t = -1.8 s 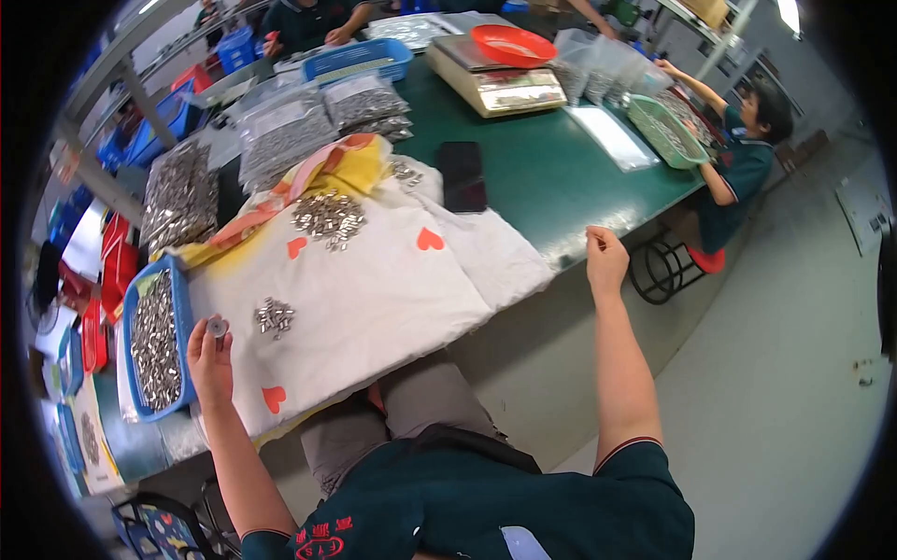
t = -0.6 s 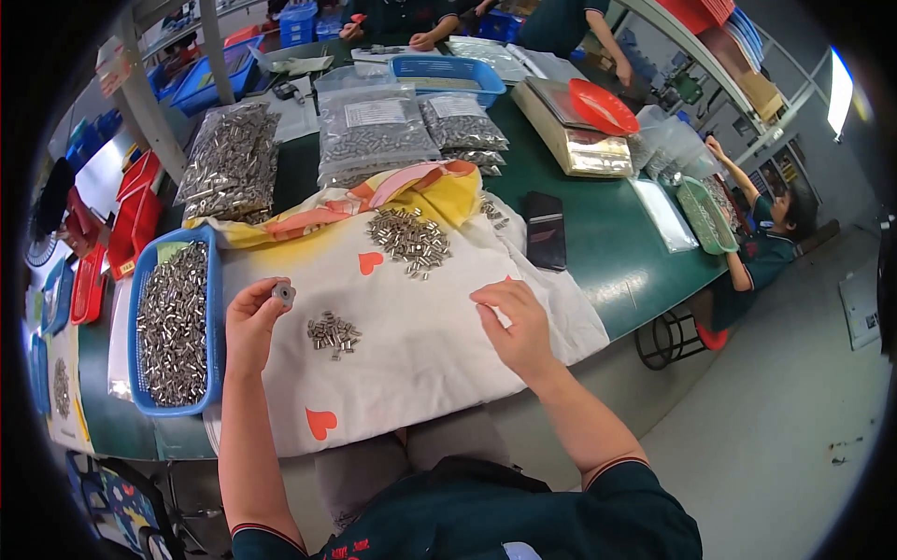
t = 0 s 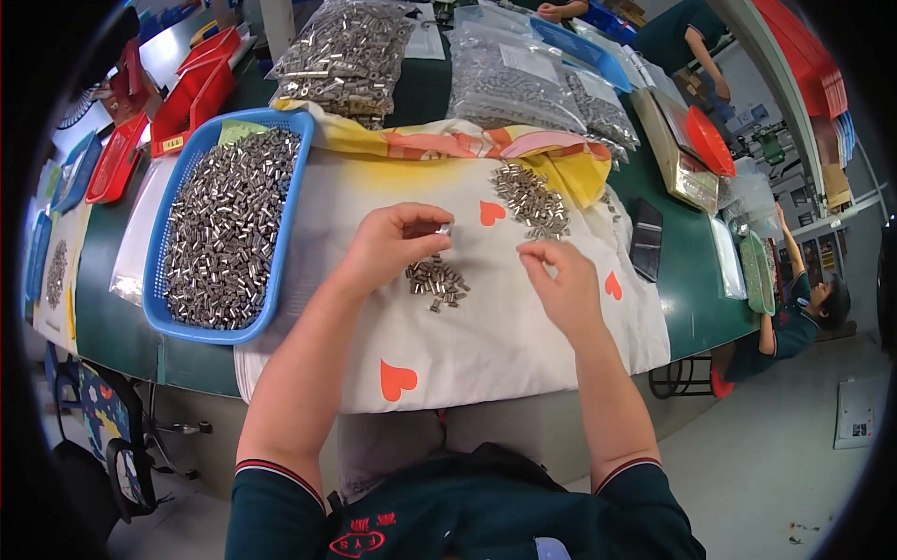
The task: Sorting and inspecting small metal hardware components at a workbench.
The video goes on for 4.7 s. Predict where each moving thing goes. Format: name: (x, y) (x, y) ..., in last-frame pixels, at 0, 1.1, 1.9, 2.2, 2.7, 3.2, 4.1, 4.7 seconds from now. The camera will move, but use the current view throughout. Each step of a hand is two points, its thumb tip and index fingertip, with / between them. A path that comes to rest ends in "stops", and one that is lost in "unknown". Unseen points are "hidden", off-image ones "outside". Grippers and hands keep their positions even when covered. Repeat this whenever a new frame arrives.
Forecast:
round metal ring gauge: (444, 231) (444, 226) (453, 245) (442, 236) (441, 236) (436, 240) (419, 234) (420, 232)
small metal sleeve: (520, 249) (463, 227) (459, 246) (489, 229) hidden hidden hidden hidden
small metal sleeve: hidden hidden hidden hidden hidden (521, 224) (475, 216) (475, 218)
left hand: (442, 242)/(448, 221) (436, 233)/(443, 211) (448, 254)/(454, 233) (440, 245)/(446, 221) (436, 245)/(444, 222) (426, 253)/(435, 226) (410, 240)/(417, 215) (412, 233)/(418, 212)
right hand: (527, 265)/(524, 256) (467, 236)/(470, 229) (465, 257)/(470, 246) (487, 238)/(492, 230) (539, 229)/(528, 220) (529, 233)/(526, 233) (482, 226)/(481, 217) (480, 227)/(479, 217)

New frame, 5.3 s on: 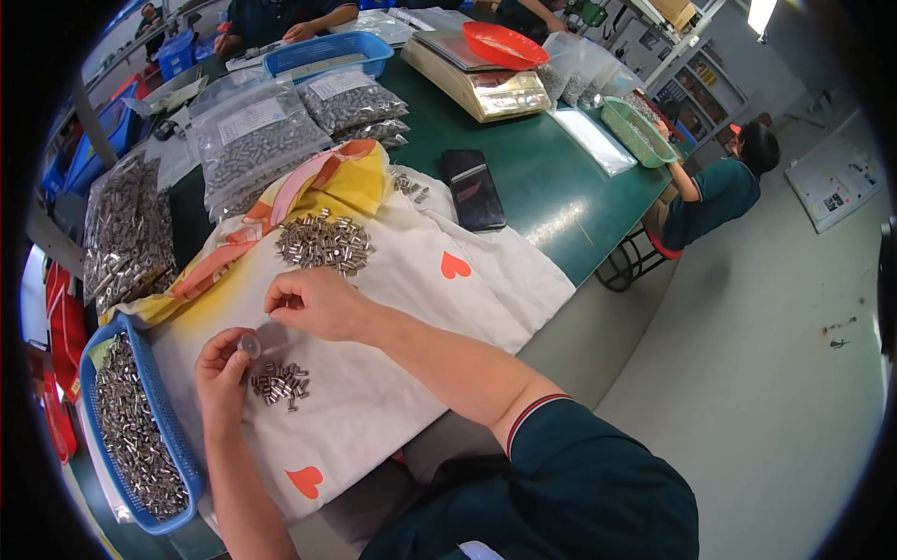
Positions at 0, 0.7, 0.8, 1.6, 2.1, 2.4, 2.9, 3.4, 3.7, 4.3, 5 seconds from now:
round metal ring gauge: (248, 346) (251, 340) (246, 337) (256, 333) (268, 333) (267, 332) (259, 341) (287, 355) (285, 353) (267, 336) (257, 340)
small metal sleeve: (268, 314) (262, 338) (258, 338) (271, 319) (268, 336) (268, 335) (263, 343) (329, 255) hidden hidden hidden
small metal sleeve: hidden (354, 287) (354, 287) (354, 287) (354, 287) (354, 287) (354, 287) (354, 287) (358, 277) (268, 338) (271, 341)
left hand: (243, 352)/(239, 330) (242, 345)/(240, 325) (236, 342)/(235, 322) (252, 344)/(249, 320) (270, 343)/(265, 321) (266, 341)/(264, 321) (263, 356)/(259, 332) (289, 369)/(282, 348) (290, 367)/(286, 348) (264, 346)/(260, 323) (261, 351)/(255, 326)
right hand: (277, 316)/(275, 306) (276, 341)/(269, 336) (271, 343)/(264, 338) (279, 325)/(273, 317) (278, 336)/(273, 331) (277, 337)/(272, 332) (270, 343)/(269, 334) (337, 260)/(332, 251) (364, 279)/(366, 274) (277, 337)/(272, 330) (269, 344)/(269, 340)

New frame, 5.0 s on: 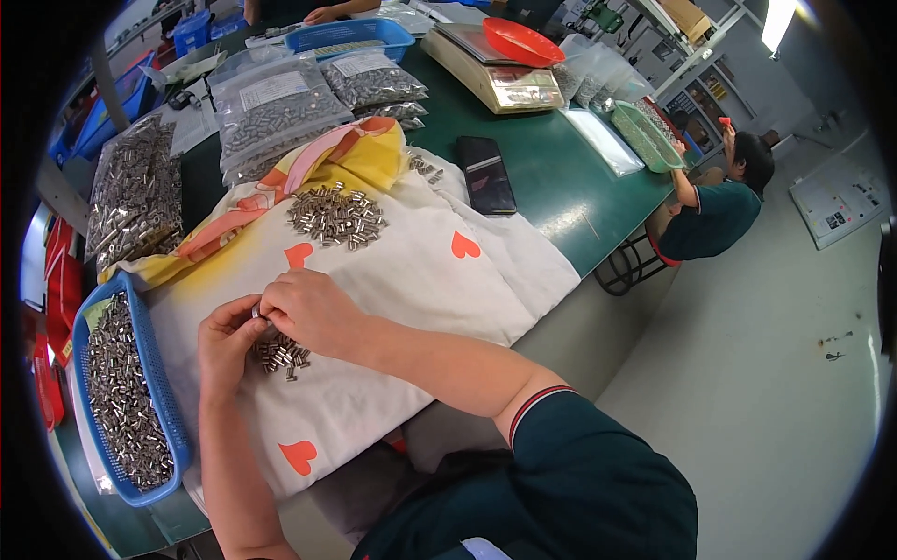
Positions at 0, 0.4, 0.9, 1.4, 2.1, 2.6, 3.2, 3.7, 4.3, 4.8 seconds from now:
round metal ring gauge: (258, 311) (270, 317) (276, 316) (282, 315) (267, 302) (271, 303) (268, 307) (279, 316) (276, 304) (282, 314)
small metal sleeve: hidden hidden hidden (343, 238) (273, 296) (271, 305) (325, 237) hidden hidden hidden
small metal sleeve: hidden hidden hidden hidden hidden hidden hidden (328, 248) (277, 307) (324, 234)
right hand: (271, 313)/(271, 310) (285, 313)/(281, 299) (347, 234)/(347, 230) (353, 236)/(357, 236) (281, 295)/(275, 287) (283, 308)/(275, 299) (329, 240)/(329, 232) (335, 246)/(335, 243) (290, 307)/(288, 303) (328, 242)/(324, 234)

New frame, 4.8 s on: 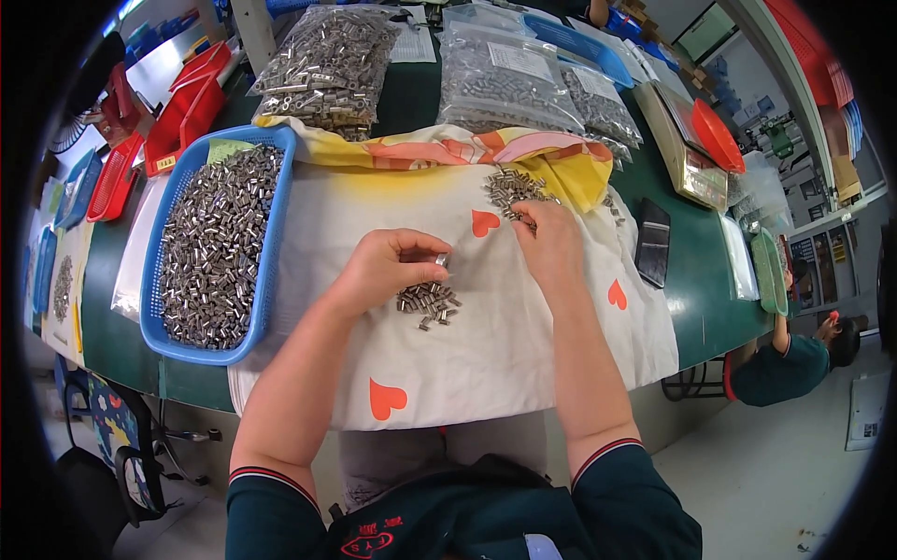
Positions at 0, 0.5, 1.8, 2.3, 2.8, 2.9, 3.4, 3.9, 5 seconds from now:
round metal ring gauge: (442, 262) (439, 258) (434, 252) (440, 260) (434, 246) stops
small metal sleeve: hidden (504, 230) (442, 251) hidden hidden hidden hidden hidden hidden
small metal sleeve: hidden hidden hidden hidden (467, 231) (443, 247) stops
left hand: (442, 271)/(445, 254) (438, 268)/(442, 250) (437, 259)/(438, 243) (440, 272)/(443, 253) (432, 257)/(436, 237) (430, 253)/(434, 232) (433, 258)/(437, 239) stops
right hand: (512, 223)/(513, 215) (512, 234)/(512, 233) (461, 254)/(459, 243) (510, 215)/(508, 209) (476, 236)/(473, 231) (457, 251)/(454, 243) stops

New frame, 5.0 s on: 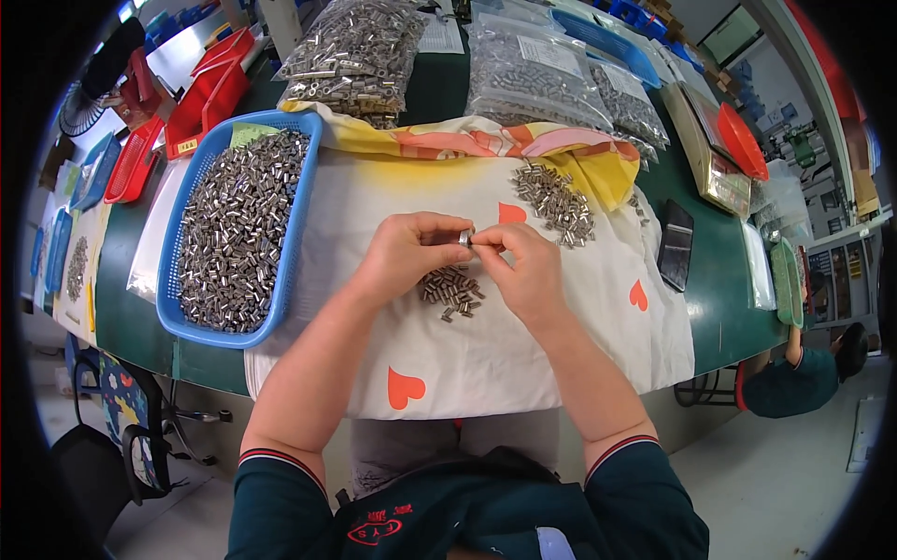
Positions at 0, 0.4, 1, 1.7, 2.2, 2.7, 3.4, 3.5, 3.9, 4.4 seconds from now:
round metal ring gauge: (465, 238) (469, 240) (458, 243) (457, 240) (465, 257) (465, 237) (471, 249) (468, 245) (471, 248) (475, 251)
small metal sleeve: (472, 241) (478, 241) (468, 245) (648, 215) hidden hidden hidden hidden hidden hidden
small metal sleeve: hidden hidden hidden hidden (549, 215) (474, 241) (477, 252) (474, 248) (499, 227) hidden
left hand: (464, 251)/(466, 229) (463, 251)/(469, 226) (456, 255)/(460, 231) (454, 253)/(455, 227) (461, 270)/(466, 247) (459, 249)/(466, 226) (467, 259)/(473, 236) (465, 256)/(471, 233) (466, 259)/(473, 237) (472, 266)/(477, 242)
right hand: (483, 248)/(482, 238) (485, 248)/(486, 237) (479, 254)/(481, 246) (650, 214)/(654, 206) (555, 219)/(554, 214) (486, 249)/(490, 241) (482, 258)/(487, 250) (482, 256)/(485, 247) (505, 229)/(511, 223) (531, 215)/(533, 208)

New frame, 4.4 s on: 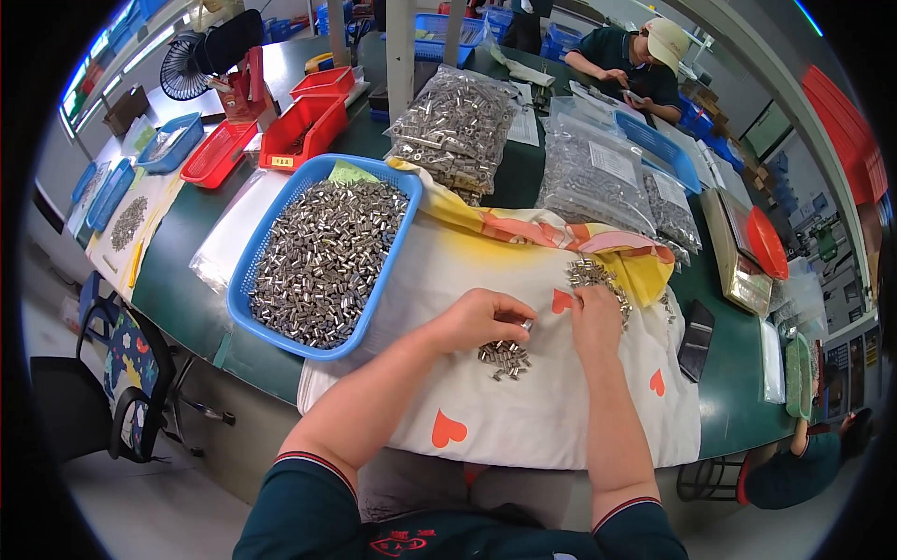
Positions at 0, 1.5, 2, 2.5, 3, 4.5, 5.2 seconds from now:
round metal ring gauge: (527, 325) (522, 312) (522, 317) (522, 318) (521, 313) (502, 315) (490, 303)
small metal sleeve: (575, 294) (527, 315) (598, 293) hidden hidden hidden hidden
small metal sleeve: hidden hidden hidden (570, 309) (527, 316) hidden hidden
left hand: (523, 337)/(529, 318) (517, 321)/(524, 303) (517, 326)/(524, 309) (519, 327)/(525, 311) (518, 322)/(525, 305) (494, 323)/(507, 305) (483, 309)/(495, 288)
right hand: (575, 302)/(578, 296) (534, 322)/(534, 312) (595, 299)/(596, 296) (575, 310)/(576, 309) (535, 324)/(536, 316) (578, 304)/(580, 304) (518, 317)/(520, 314)

